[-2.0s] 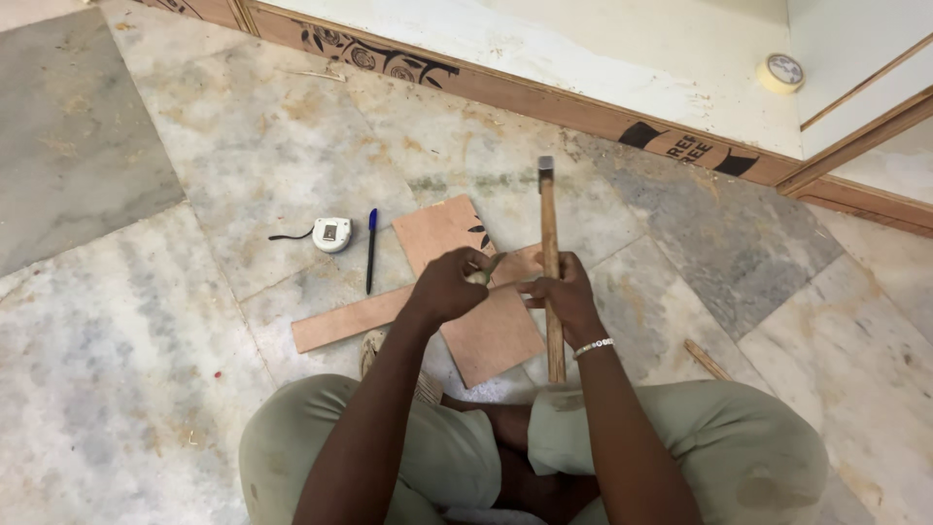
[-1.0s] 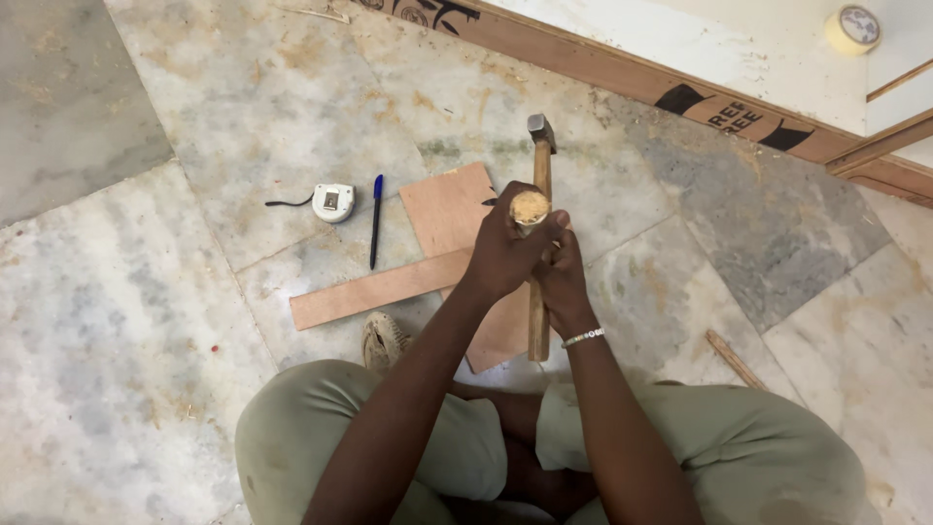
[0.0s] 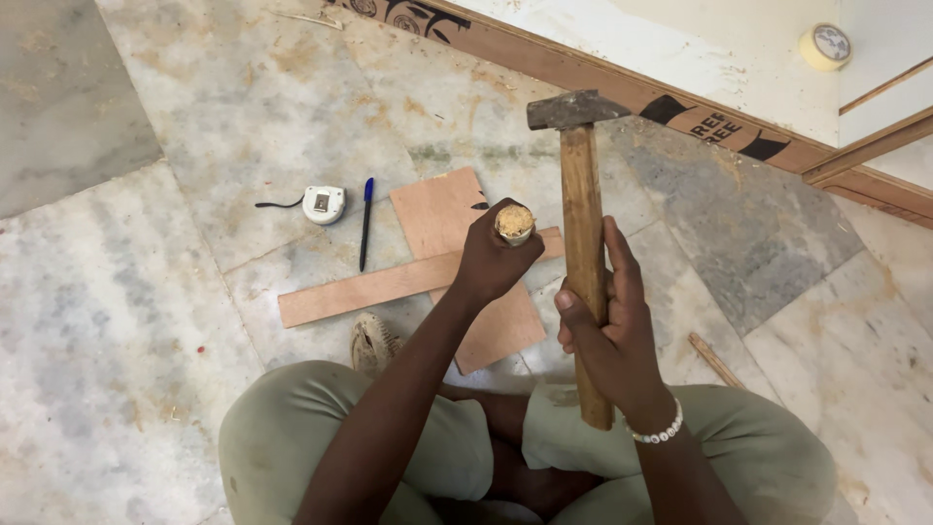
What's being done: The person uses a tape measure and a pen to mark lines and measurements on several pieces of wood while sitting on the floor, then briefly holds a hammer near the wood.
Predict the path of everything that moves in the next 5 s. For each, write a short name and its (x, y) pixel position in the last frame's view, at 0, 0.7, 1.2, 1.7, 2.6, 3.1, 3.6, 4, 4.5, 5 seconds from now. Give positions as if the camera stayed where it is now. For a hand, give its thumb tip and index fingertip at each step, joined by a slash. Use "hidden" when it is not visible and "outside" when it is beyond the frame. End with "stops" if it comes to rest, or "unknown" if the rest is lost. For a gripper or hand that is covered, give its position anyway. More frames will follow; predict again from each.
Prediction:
wooden-handled hammer: (585, 245) (581, 251) (591, 269) (581, 301) (584, 319) (582, 329) (591, 290) (597, 302) (609, 276) (616, 303)
green and cream chisel: (513, 230) (512, 228) (516, 231) (514, 234) (518, 237) (519, 237) (506, 185) stops
left hand: (538, 238)/(529, 231) (538, 235)/(529, 229) (538, 239)/(531, 231) (539, 241)/(532, 232) (547, 246)/(540, 225) (553, 242)/(549, 200) (538, 184)/(524, 177) (538, 189)/(524, 178) (536, 190)/(522, 192) (536, 197)/(522, 190)
right hand: (563, 296)/(611, 220) (562, 298)/(604, 221) (576, 321)/(614, 249) (575, 349)/(608, 282) (566, 340)/(592, 271) (564, 337)/(582, 254) (540, 235)/(573, 138) (547, 252)/(570, 153) (570, 247)/(616, 140) (566, 243)/(595, 152)

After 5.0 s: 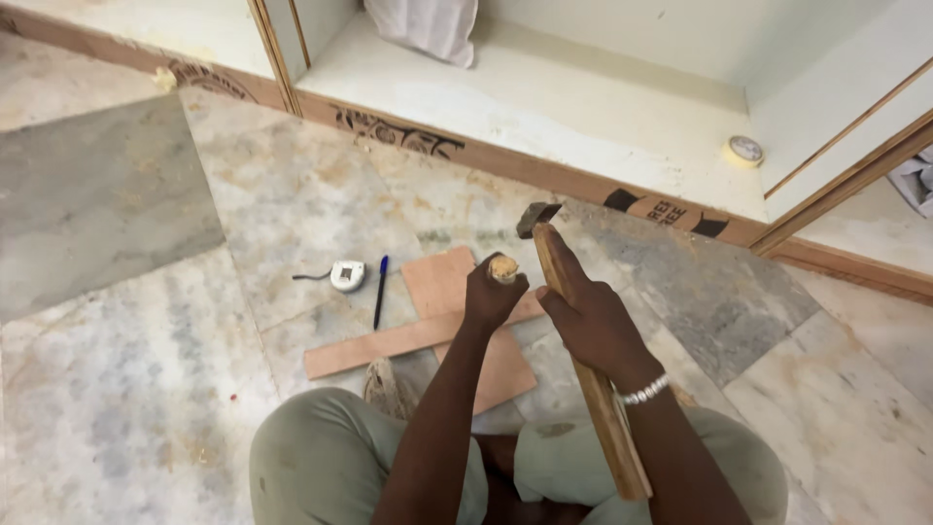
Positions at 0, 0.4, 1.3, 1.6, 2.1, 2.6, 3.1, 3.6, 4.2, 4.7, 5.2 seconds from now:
wooden-handled hammer: (583, 343) (575, 364) (566, 354) (573, 309) (573, 308) (581, 293) (559, 336) (528, 342) (526, 350) stops
green and cream chisel: (501, 273) (499, 271) (497, 272) (501, 269) (498, 272) (495, 280) (491, 285) (478, 281) (482, 265) (493, 268) (499, 271)
left hand: (524, 277)/(513, 272) (522, 270)/(511, 262) (523, 269)/(512, 259) (522, 269)/(511, 264) (518, 272)/(508, 270) (518, 281)/(505, 283) (518, 283)/(506, 282) (501, 271)/(492, 273) (510, 259)/(501, 259) (518, 266)/(513, 262) (523, 267)/(515, 266)
right hand: (540, 297)/(555, 233) (530, 322)/(535, 250) (522, 317)/(519, 237) (538, 279)/(573, 206) (543, 287)/(578, 219) (550, 293)/(584, 235) (526, 304)/(539, 288) (509, 313)/(521, 303) (506, 327)/(515, 310) (505, 324)/(516, 304) (498, 322)/(515, 295)

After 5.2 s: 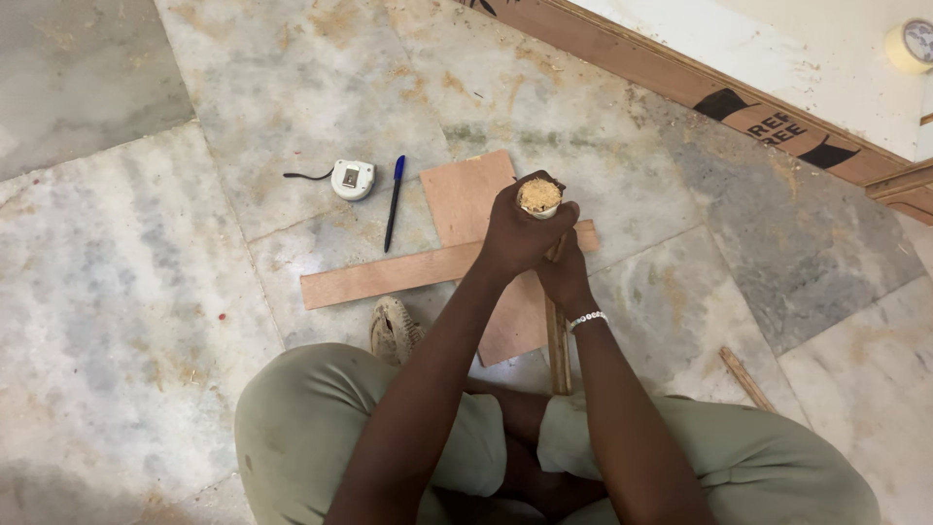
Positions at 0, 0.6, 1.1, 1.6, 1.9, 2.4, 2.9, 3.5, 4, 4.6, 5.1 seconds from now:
wooden-handled hammer: (554, 292) (556, 301) (554, 301) (553, 299) (552, 301) (585, 256) (648, 331) (629, 242) (640, 206) (611, 179) (607, 213)
green and cream chisel: (538, 206) (543, 210) (546, 211) (542, 211) (540, 210) (533, 206) (541, 211) (528, 199) (532, 202) (536, 202) (546, 186)
left hand: (575, 206)/(562, 201) (580, 208)/(567, 209) (581, 210)/(565, 215) (576, 211)/(563, 209) (574, 209)/(562, 207) (565, 210)/(556, 204) (576, 217)/(562, 210) (557, 209)/(545, 185) (561, 216)/(548, 204) (566, 218)/(555, 201) (571, 207)/(557, 193)
right hand: (524, 254)/(550, 219) (529, 251)/(551, 213) (528, 249)/(545, 215) (527, 249)/(549, 212) (526, 251)/(550, 212) (561, 217)/(579, 189) (593, 291)/(621, 232) (599, 255)/(629, 212) (608, 228)/(641, 189) (574, 231)/(605, 206) (579, 240)/(604, 223)

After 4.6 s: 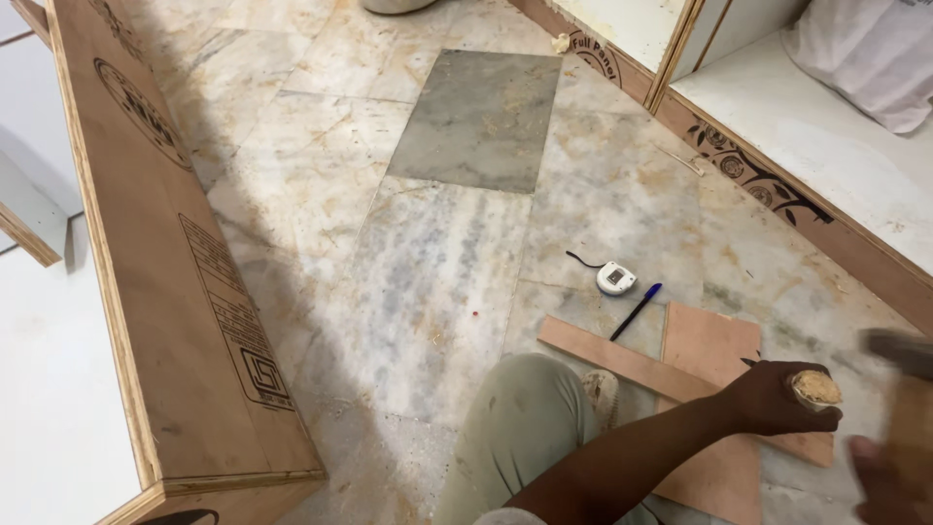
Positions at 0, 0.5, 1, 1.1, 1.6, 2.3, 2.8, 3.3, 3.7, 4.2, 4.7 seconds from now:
wooden-handled hammer: (911, 423) (898, 447) outside outside (786, 494) (773, 488) (792, 470) (809, 453) (823, 440) (892, 486) (876, 514)
green and cream chisel: (812, 391) (828, 384) (791, 365) (800, 360) (819, 397) (844, 458) (831, 436) (820, 417) (812, 403) (893, 434) (926, 452)
narrow plywood strip with one white face: (675, 384) (675, 384) (675, 384) (675, 384) (675, 384) (786, 361) (755, 347) (761, 339) (752, 371) (868, 398) (906, 418)
left hand: (846, 422)/(832, 402) (851, 417)/(833, 398) (818, 364)/(801, 364) (830, 359)/(810, 357) (846, 375)/(798, 351) (751, 395)/(744, 355) (780, 385)/(735, 398) (782, 395)/(748, 412) (755, 418)/(735, 399) (657, 335)/(653, 312) (625, 300)/(623, 272)
right hand: (835, 447)/(888, 446) (849, 452)/(885, 457) (807, 473)/(815, 470) (803, 468)/(813, 460) (775, 437)/(783, 426) (800, 465)/(805, 464) (704, 383)/(713, 382) (686, 384)/(721, 374) (752, 437)/(802, 411) (849, 481)/(912, 460) (650, 421)/(717, 398)

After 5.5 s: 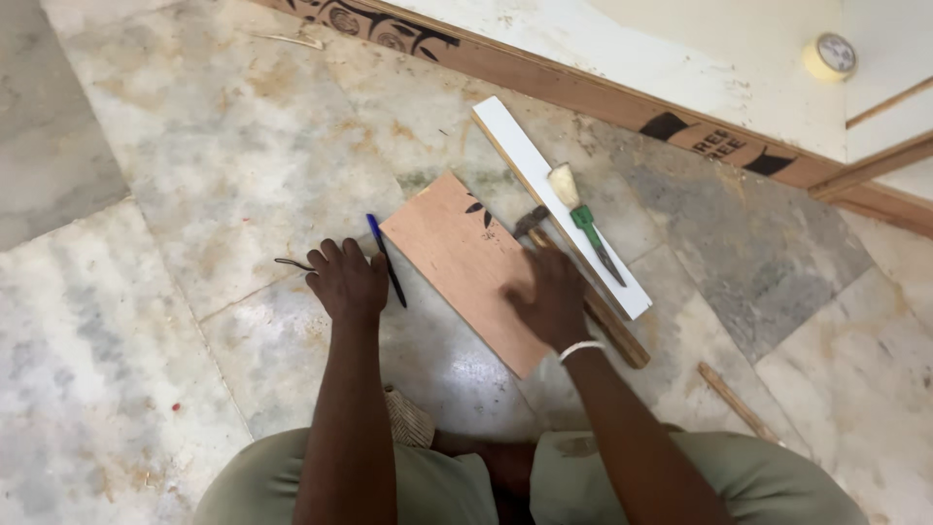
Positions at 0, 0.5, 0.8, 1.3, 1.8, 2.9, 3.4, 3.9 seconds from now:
wooden-handled hammer: (588, 295) (588, 295) (588, 295) (588, 295) (588, 295) (563, 299) (795, 448) outside
green and cream chisel: (585, 222) (585, 222) (585, 222) (585, 222) (585, 222) (552, 235) (762, 233) outside
wide plywood board with leaf print: (478, 271) (482, 268) (481, 271) (441, 238) (322, 45) stops
white and blue tape measure: (334, 268) (347, 275) (341, 277) (347, 262) (433, 249) (485, 310) (630, 336) (892, 406)
black pen with blue cap: (386, 261) (378, 249) (369, 247) (317, 235) (416, 204) (476, 271) (598, 215) outside
left hand: (380, 260)/(352, 254) (388, 265)/(367, 254) (386, 268)/(363, 257) (322, 220)/(325, 237) (421, 207)/(434, 219) (501, 272)/(509, 280) (708, 301)/(702, 298) outside
right hand: (502, 301)/(523, 256) (514, 310)/(535, 269) (473, 347)/(516, 268) (436, 296)/(459, 213) (590, 248)/(613, 225) (540, 291)/(555, 279) (726, 401)/(708, 315) outside

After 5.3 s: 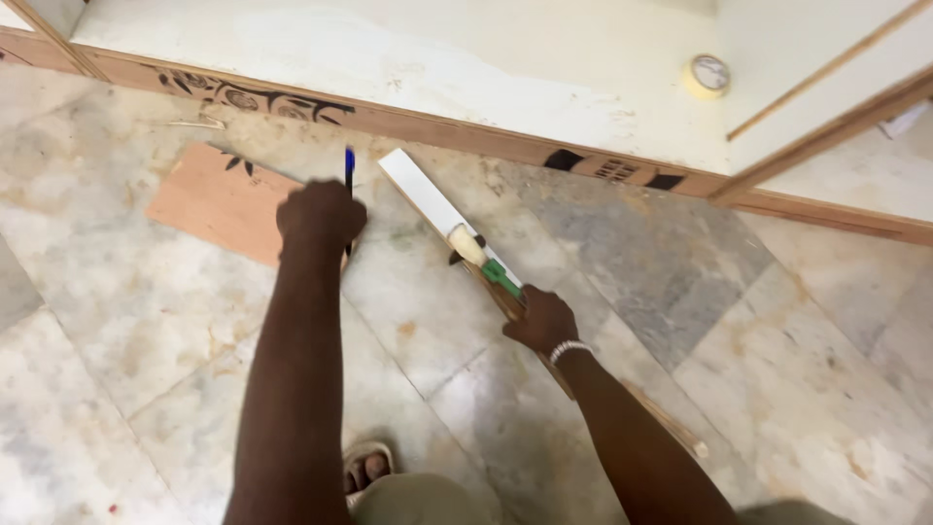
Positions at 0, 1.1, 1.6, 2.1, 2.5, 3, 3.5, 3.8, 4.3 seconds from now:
wooden-handled hammer: (518, 314) (461, 70) (422, 53) (380, 59) (340, 69) (340, 69) (340, 69) hidden hidden
green and cream chisel: (496, 273) (466, 104) (427, 106) (395, 125) (388, 114) stops
narrow plywood strip with one white face: (466, 242) (417, 53) (387, 33) (346, 40) (346, 40) (346, 40) (346, 40) hidden hidden
wide plywood board with leaf print: (241, 209) (241, 209) (241, 209) (241, 209) (241, 209) (259, 267) (318, 124) (332, 83) (304, 51)
white and blue tape measure: hidden (354, 204) (332, 226) (333, 219) (286, 250) (308, 234) (327, 221) (333, 242) (325, 247)
black pen with blue cap: (348, 201) (328, 178) (307, 203) (310, 194) (255, 226) (255, 300) (289, 209) (303, 222) (304, 205)
left hand: (347, 208)/(340, 209) (337, 166)/(352, 177) (316, 189)/(330, 205) (317, 179)/(333, 197) (259, 208)/(280, 226) (264, 292)/(273, 300) (295, 197)/(310, 203) (311, 206)/(326, 213) (311, 199)/(321, 209)
right hand: (502, 335)/(519, 307) (494, 142)/(507, 126) (445, 135)/(455, 117) (411, 140)/(409, 108) (355, 185)/(338, 147) (302, 276)/(331, 233) (317, 154)/(334, 157) (317, 87)/(330, 101) (275, 185)/(288, 211)

